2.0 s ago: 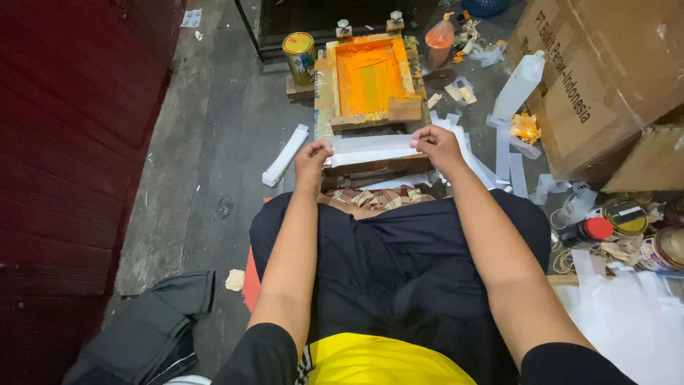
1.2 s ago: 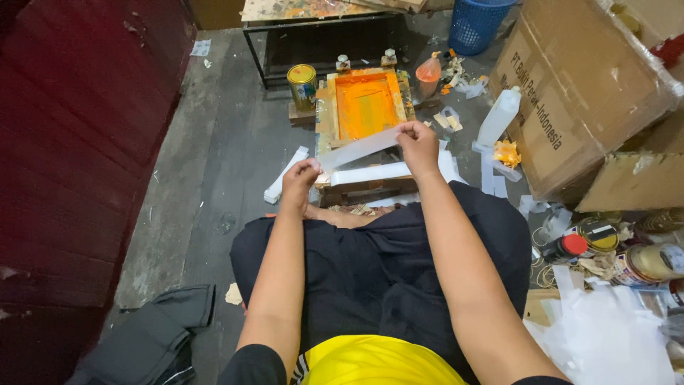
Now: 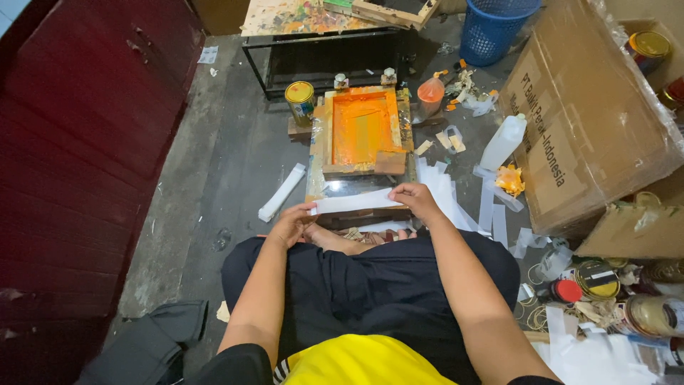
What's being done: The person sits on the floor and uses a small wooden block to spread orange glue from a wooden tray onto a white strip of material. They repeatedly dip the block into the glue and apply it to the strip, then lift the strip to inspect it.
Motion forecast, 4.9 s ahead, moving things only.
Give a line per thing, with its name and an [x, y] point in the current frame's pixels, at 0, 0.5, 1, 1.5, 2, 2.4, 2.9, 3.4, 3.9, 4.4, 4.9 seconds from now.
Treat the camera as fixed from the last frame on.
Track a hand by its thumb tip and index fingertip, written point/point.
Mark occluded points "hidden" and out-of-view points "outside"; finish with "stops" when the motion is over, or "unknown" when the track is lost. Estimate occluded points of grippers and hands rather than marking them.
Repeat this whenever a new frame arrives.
translucent white strip: [355, 201] [354, 199] [359, 185] [390, 190] [377, 187] [373, 184] [375, 179] [366, 184] [377, 185] [377, 186] [376, 193]
left hand: [313, 211]/[315, 203] [318, 212]/[314, 203] [321, 200]/[315, 196] [352, 206]/[343, 201] [342, 198]/[334, 191] [334, 196]/[326, 190] [337, 188]/[338, 176] [398, 184]/[393, 173] [370, 182]/[363, 178] [341, 187]/[339, 186] [360, 233]/[356, 221]
right hand: [390, 196]/[388, 192] [389, 195]/[389, 177] [377, 191]/[378, 189] [365, 196]/[366, 199] [398, 181]/[401, 183] [414, 177]/[412, 173] [420, 176]/[417, 168] [411, 186]/[411, 178] [419, 182]/[420, 176] [419, 184]/[422, 176] [396, 155]/[402, 142]

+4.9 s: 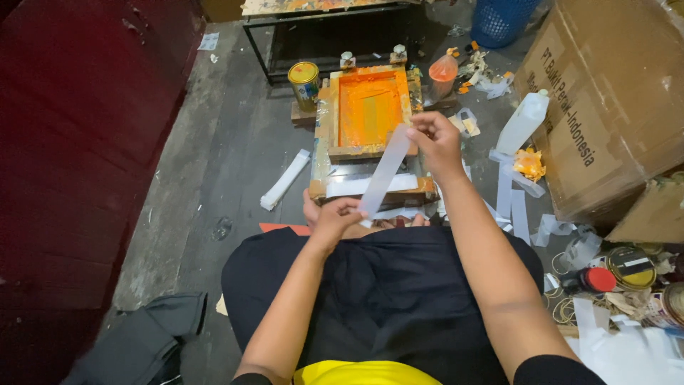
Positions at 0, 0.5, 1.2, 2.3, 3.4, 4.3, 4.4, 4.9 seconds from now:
translucent white strip: [386, 171] [363, 164] [349, 168] [369, 138] [372, 131] hidden hidden hidden
wooden screen frame with orange ink: [370, 110] [370, 110] [374, 103] [376, 73] [377, 73] [375, 98] [374, 100] [373, 106]
small wooden squeegee block: [410, 147] [405, 143] [398, 139] [404, 87] [403, 88] [392, 136] [393, 140] [392, 143]
left hand: [369, 214]/[364, 202] [363, 210]/[361, 196] [343, 203]/[345, 195] [369, 160]/[361, 145] [388, 161]/[377, 148] [346, 179]/[328, 167] [347, 182]/[329, 167] [346, 169]/[329, 175]
right hand: [407, 130]/[412, 116] [380, 124]/[381, 104] [401, 146]/[394, 127] [402, 104]/[401, 82] [402, 106]/[400, 84] [399, 145]/[387, 124] [398, 149]/[387, 128] [396, 152]/[388, 133]

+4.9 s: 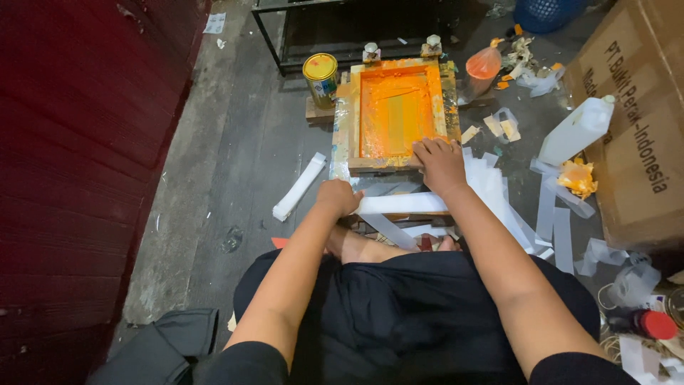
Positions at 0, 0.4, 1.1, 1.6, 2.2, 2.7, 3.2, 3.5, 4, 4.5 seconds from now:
small wooden squeegee block: [417, 158] [419, 158] [386, 109] [379, 108] [382, 115] [385, 140] [384, 133] [384, 109] [379, 95] [379, 113]
left hand: [365, 192]/[345, 194] [363, 193]/[344, 191] [365, 184]/[351, 186] [354, 196]/[350, 188] [354, 180]/[356, 182] [354, 178]/[357, 180] stops
right hand: [421, 170]/[413, 147] [421, 168]/[412, 149] [393, 115]/[385, 115] [385, 122]/[385, 116] [388, 133]/[381, 113] [395, 143]/[386, 142] [392, 134]/[391, 140] [393, 115]/[389, 113] [382, 98]/[385, 100] [385, 120]/[384, 114]

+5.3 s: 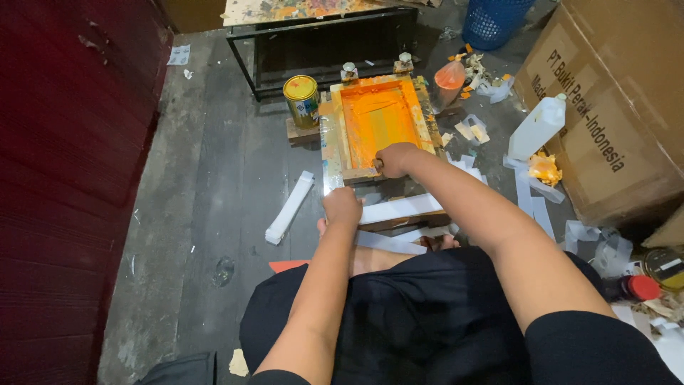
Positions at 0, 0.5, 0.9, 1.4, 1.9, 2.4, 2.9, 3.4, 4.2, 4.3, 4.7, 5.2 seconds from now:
small wooden squeegee block: [378, 164] [380, 166] [381, 166] [381, 166] [369, 134] [361, 117] [365, 131] [380, 166] [378, 170] [378, 170] [377, 168] [375, 156]
left hand: [358, 200]/[350, 202] [361, 203]/[349, 203] [361, 202]/[349, 202] [360, 203]/[348, 197] [358, 198]/[352, 199] [355, 199]/[352, 201] [351, 198]/[351, 201] [354, 197]/[354, 198] [356, 201]/[353, 201] [354, 200]/[352, 202] [347, 189]/[338, 188] [347, 192]/[348, 192]
right hand: [382, 170]/[380, 162] [395, 175]/[377, 159] [395, 176]/[377, 160] [392, 171]/[382, 163] [377, 142]/[375, 138] [367, 121]/[367, 118] [374, 141]/[366, 131] [387, 170]/[381, 167] [384, 187]/[377, 166] [384, 187]/[376, 166] [383, 185]/[374, 164] [382, 164]/[377, 157]

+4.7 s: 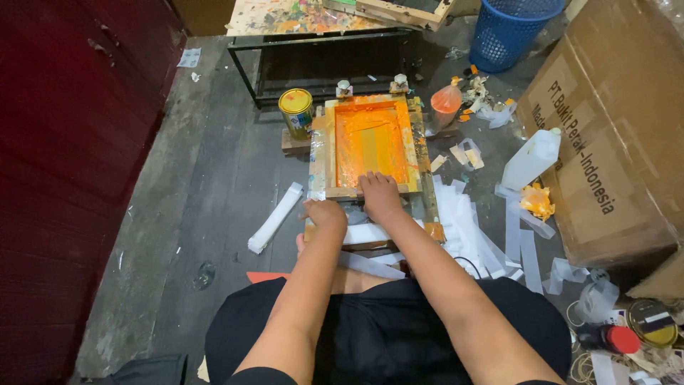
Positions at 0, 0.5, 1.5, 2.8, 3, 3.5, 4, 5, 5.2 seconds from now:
small wooden squeegee block: [363, 184] [361, 173] [360, 164] [363, 188] [364, 188] [359, 171] [357, 152] [355, 183] [355, 183]
right hand: [368, 201]/[362, 180] [368, 181]/[364, 173] [366, 177]/[360, 153] [371, 195]/[365, 187] [372, 195]/[366, 188] [364, 180]/[364, 174] [365, 164]/[355, 145] [364, 189]/[355, 182] [365, 190]/[356, 184]

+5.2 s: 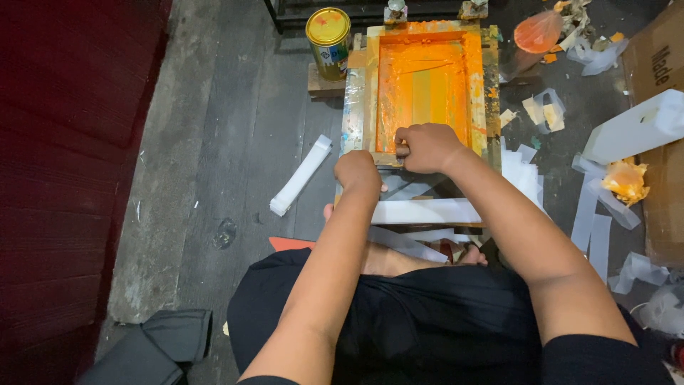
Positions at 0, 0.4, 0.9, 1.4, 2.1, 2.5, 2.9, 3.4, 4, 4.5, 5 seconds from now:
small wooden squeegee block: [402, 151] [402, 151] [402, 146] [414, 89] [409, 113] [414, 146] [415, 147] [414, 150] [413, 99] [417, 118] [412, 153]
right hand: [414, 161]/[403, 151] [415, 160]/[399, 146] [411, 158]/[403, 150] [424, 103]/[420, 98] [423, 130]/[410, 106] [428, 155]/[420, 152] [429, 154]/[428, 159] [426, 161]/[423, 163] [421, 114]/[419, 109] [421, 127]/[418, 122] [421, 164]/[415, 156]

